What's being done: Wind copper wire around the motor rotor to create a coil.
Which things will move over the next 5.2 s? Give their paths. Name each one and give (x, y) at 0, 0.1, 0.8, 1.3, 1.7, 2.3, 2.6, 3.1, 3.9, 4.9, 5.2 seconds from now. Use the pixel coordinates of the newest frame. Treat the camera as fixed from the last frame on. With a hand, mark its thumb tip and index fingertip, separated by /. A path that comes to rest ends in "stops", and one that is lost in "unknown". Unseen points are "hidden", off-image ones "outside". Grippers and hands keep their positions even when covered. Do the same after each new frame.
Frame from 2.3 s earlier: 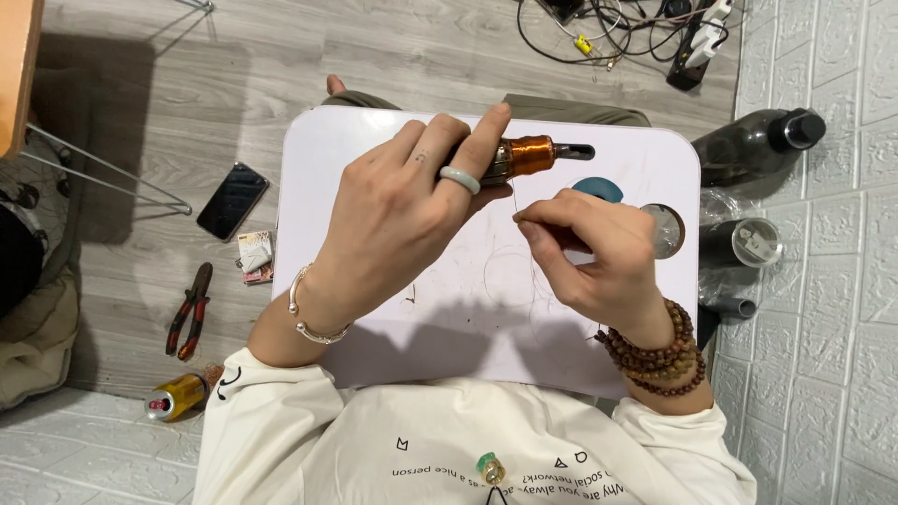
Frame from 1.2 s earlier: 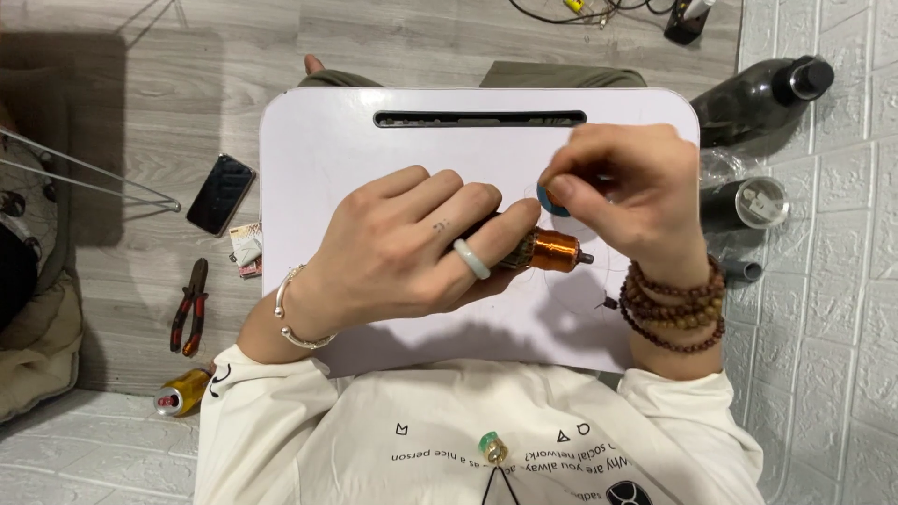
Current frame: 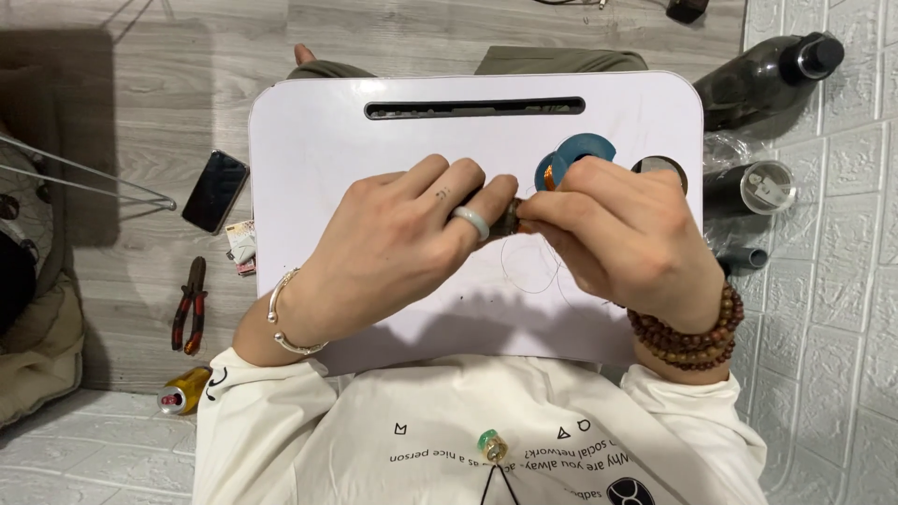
motor rotor with copper coil: (505, 217) (512, 228) (497, 185) (510, 179) (525, 230) (487, 168) (480, 153) (516, 229) (496, 164) (469, 124) (498, 158)
thin copper wire strand: (522, 224) (526, 225) (513, 227) (516, 209) (542, 192) (502, 201) (488, 195) (531, 186) (501, 192) (477, 163) (508, 180)
left hand: (498, 196)/(491, 186) (491, 197)/(497, 193) (501, 184)/(493, 131) (487, 155)/(497, 134) (506, 201)/(515, 187) (482, 160)/(477, 120) (443, 133)/(463, 111) (504, 201)/(504, 189) (468, 138)/(481, 126) (457, 107)/(461, 66) (469, 135)/(487, 116)
right hand: (527, 214)/(532, 198) (531, 216)/(536, 197) (536, 193)/(534, 181) (531, 215)/(533, 210) (553, 176)/(553, 179) (502, 182)/(503, 178) (501, 194)/(500, 202) (539, 168)/(538, 174) (512, 196)/(513, 193) (492, 172)/(486, 170) (519, 186)/(516, 178)

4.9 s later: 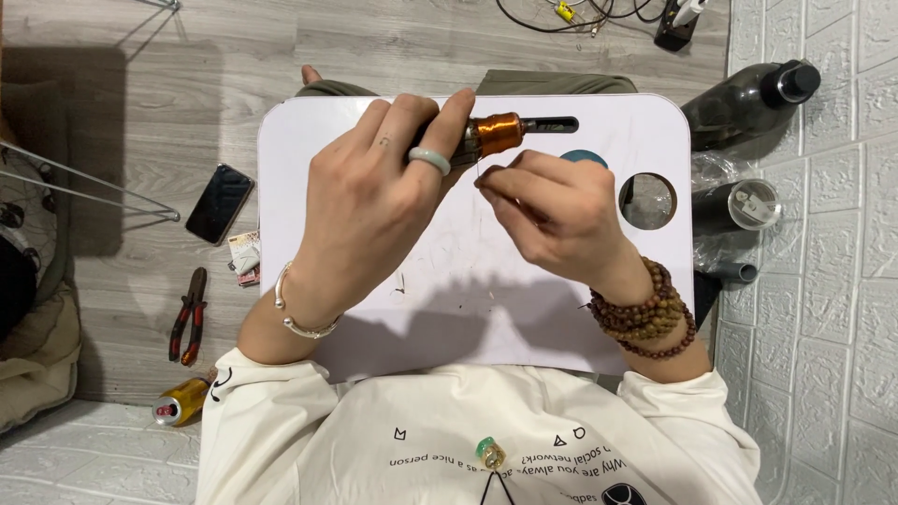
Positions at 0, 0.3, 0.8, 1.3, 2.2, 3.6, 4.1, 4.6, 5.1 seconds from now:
motor rotor with copper coil: (470, 140) (496, 172) (512, 225) (492, 159) (511, 223) (479, 172) (501, 174) (529, 233) (503, 240)
thin copper wire strand: (477, 177) (506, 192) (528, 194) (508, 189) (527, 190) (496, 198) (505, 206) (542, 208) (524, 191)
left hand: (459, 126)/(463, 88) (470, 151)/(487, 133) (483, 190)/(507, 182) (490, 161)/(491, 105) (505, 198)/(505, 178) (488, 198)/(487, 142) (493, 172)/(495, 145) (547, 232)/(530, 188) (522, 257)/(524, 202)
right hand: (491, 185)/(485, 184) (516, 198)/(514, 191) (534, 177)/(533, 189) (512, 172)/(528, 184) (536, 184)/(534, 181) (508, 201)/(508, 195) (518, 215)/(518, 212) (545, 205)/(554, 198) (529, 192)/(529, 182)

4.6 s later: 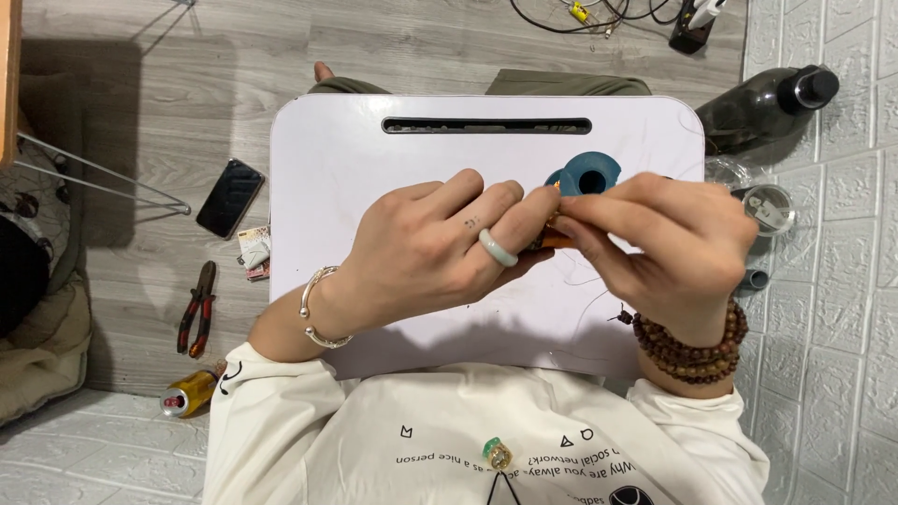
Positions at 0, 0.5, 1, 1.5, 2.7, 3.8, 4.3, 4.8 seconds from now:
motor rotor with copper coil: (542, 236) (516, 242) (451, 172) (468, 179) (502, 191) (423, 159) (454, 174) (451, 151)
thin copper wire strand: (556, 210) (538, 193) (541, 158) (555, 250) (563, 191) (548, 132) (501, 193) (507, 177)
left hand: (561, 234)/(545, 190) (535, 259)/(538, 204) (484, 201)/(468, 133) (498, 203)/(483, 135) (522, 216)/(513, 171) (448, 181)/(441, 136) (480, 194)/(478, 151) (478, 179)/(475, 127)
right hand: (559, 207)/(568, 201) (542, 194)/(543, 184) (581, 166)/(551, 152) (534, 207)/(543, 203) (557, 184)/(575, 189) (576, 140)/(581, 138) (519, 194)/(515, 188) (530, 192)/(526, 186)

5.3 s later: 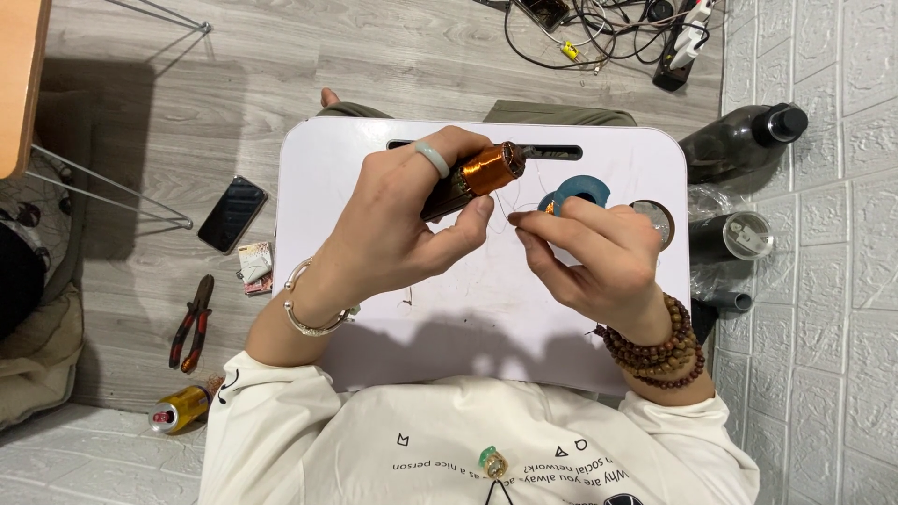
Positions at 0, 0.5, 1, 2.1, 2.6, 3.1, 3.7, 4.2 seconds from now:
motor rotor with copper coil: (463, 180) (461, 188) (467, 198) (476, 211) (476, 207) (503, 214) stops
thin copper wire strand: (504, 209) (507, 215) (498, 231) (513, 239) (530, 221) (521, 241) stops
left hand: (486, 198)/(489, 162) (479, 212)/(492, 173) (472, 223)/(491, 180) (482, 234)/(504, 193) (483, 210)/(508, 189) (507, 217)/(529, 201) (514, 220)/(531, 203) (514, 222)/(529, 202)
right hand: (526, 222)/(523, 218) (531, 229)/(527, 221) (520, 247)/(517, 239) (521, 250)/(533, 253) (538, 225)/(548, 233) (529, 229)/(572, 167) (532, 220)/(556, 177) (536, 220)/(554, 182)

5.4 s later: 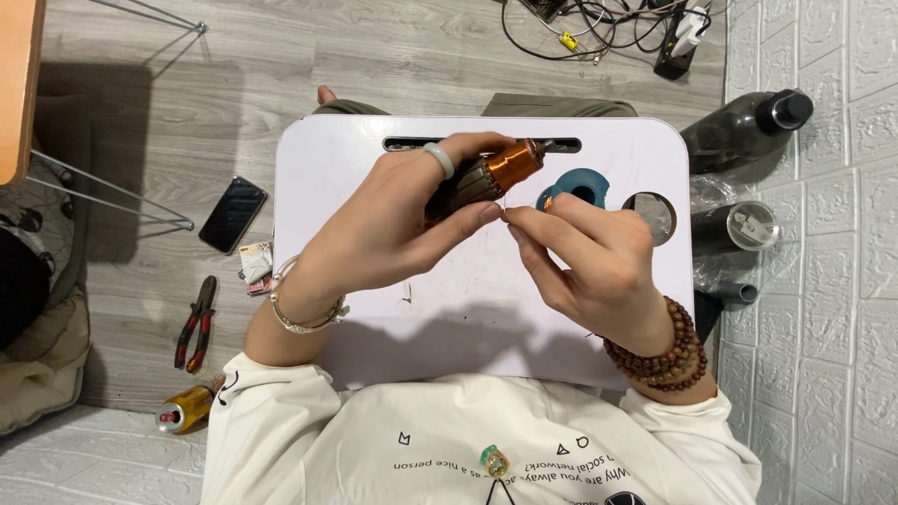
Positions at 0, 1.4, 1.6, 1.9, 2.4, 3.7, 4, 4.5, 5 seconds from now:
motor rotor with copper coil: (485, 175) (530, 273) (529, 268) (511, 234) (474, 182) (476, 162) (497, 171) (519, 227) (527, 253)
thin copper wire strand: (504, 208) (525, 216) (514, 206) (506, 177) (516, 204) (511, 191) (512, 202) (527, 209) (535, 208)
left hand: (498, 208)/(509, 148) (538, 294)/(536, 240) (535, 283)/(545, 235) (525, 260)/(526, 205) (491, 198)/(490, 153) (488, 190)/(497, 128) (486, 200)/(506, 134) (533, 245)/(508, 204) (538, 271)/(527, 216)
right hand: (522, 222)/(512, 212) (546, 219)/(541, 211) (537, 209)/(529, 204) (540, 212)/(536, 206) (534, 203)/(524, 193) (528, 211)/(524, 202) (530, 211)/(526, 206) (535, 216)/(536, 205) (552, 197)/(542, 198)

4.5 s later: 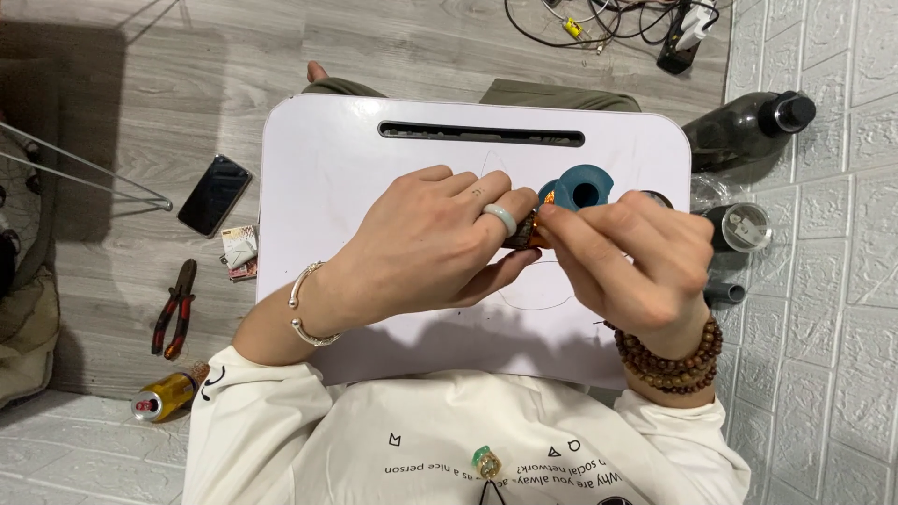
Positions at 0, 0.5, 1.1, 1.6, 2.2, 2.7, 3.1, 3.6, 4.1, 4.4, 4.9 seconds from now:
motor rotor with copper coil: (525, 230) (534, 259) (472, 204) (480, 203) (463, 168) (407, 106) (402, 98) (359, 93) (316, 60) (410, 106) (479, 158)
thin copper wire strand: (537, 215) (544, 212) (537, 180) (536, 252) (527, 217) (506, 188) (511, 207) (514, 184) (497, 139) (520, 182) (522, 196)
left hand: (538, 250)/(514, 206) (544, 279)/(535, 221) (493, 229)/(493, 170) (497, 220)/(492, 179) (486, 189)/(471, 136) (435, 134)/(413, 70) (432, 127)/(406, 58) (383, 123)/(352, 47) (346, 86)/(320, 22) (426, 131)/(416, 73) (494, 175)/(502, 133)
right hand: (545, 222)/(546, 210) (563, 202)/(552, 202) (546, 194)/(547, 180) (575, 186)/(551, 139) (582, 163)/(586, 146) (560, 188)/(549, 158) (543, 206)/(534, 199) (539, 175)/(532, 154) (619, 132)/(602, 125) (569, 176)/(546, 161) (567, 198)/(547, 176)

